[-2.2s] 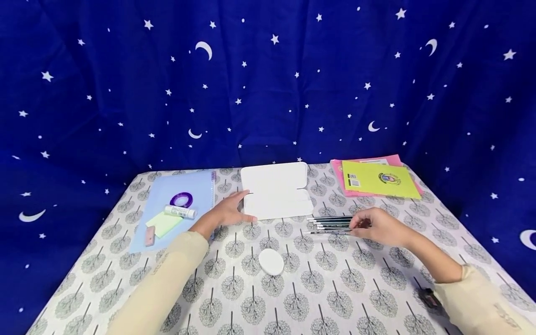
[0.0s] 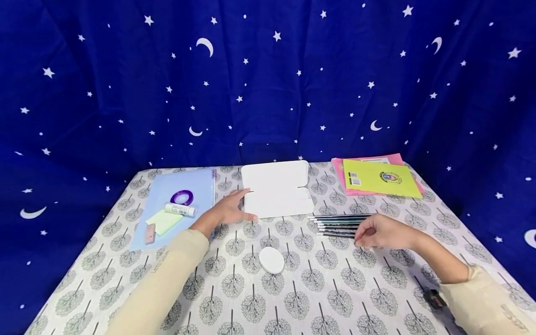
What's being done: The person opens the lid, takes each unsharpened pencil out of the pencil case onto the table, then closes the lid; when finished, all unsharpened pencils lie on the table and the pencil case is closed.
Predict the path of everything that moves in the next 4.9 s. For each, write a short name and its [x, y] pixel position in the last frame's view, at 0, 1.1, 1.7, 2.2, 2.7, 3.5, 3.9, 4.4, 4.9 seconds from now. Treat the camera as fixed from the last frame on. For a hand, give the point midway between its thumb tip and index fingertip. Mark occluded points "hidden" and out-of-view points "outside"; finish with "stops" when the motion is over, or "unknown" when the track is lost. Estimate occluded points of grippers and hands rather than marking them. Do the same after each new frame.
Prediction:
right hand: [365, 244] [348, 227] [331, 217] [318, 209] [302, 200] [291, 202] stops

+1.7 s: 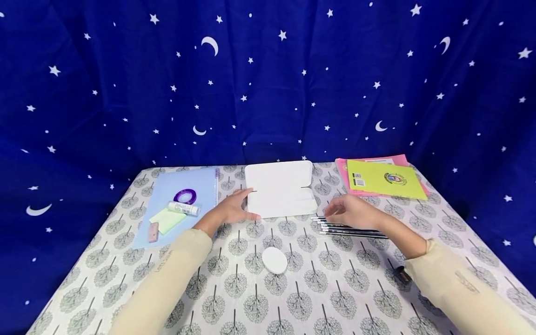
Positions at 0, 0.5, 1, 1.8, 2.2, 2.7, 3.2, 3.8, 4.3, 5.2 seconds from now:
red pencil: hidden hidden hidden hidden hidden hidden [283, 202] [284, 197] [297, 202] [335, 227]
right hand: [334, 218] [322, 210] [306, 201] [294, 203] [293, 204] [292, 204] [293, 205] [295, 201] [309, 206] [347, 230]

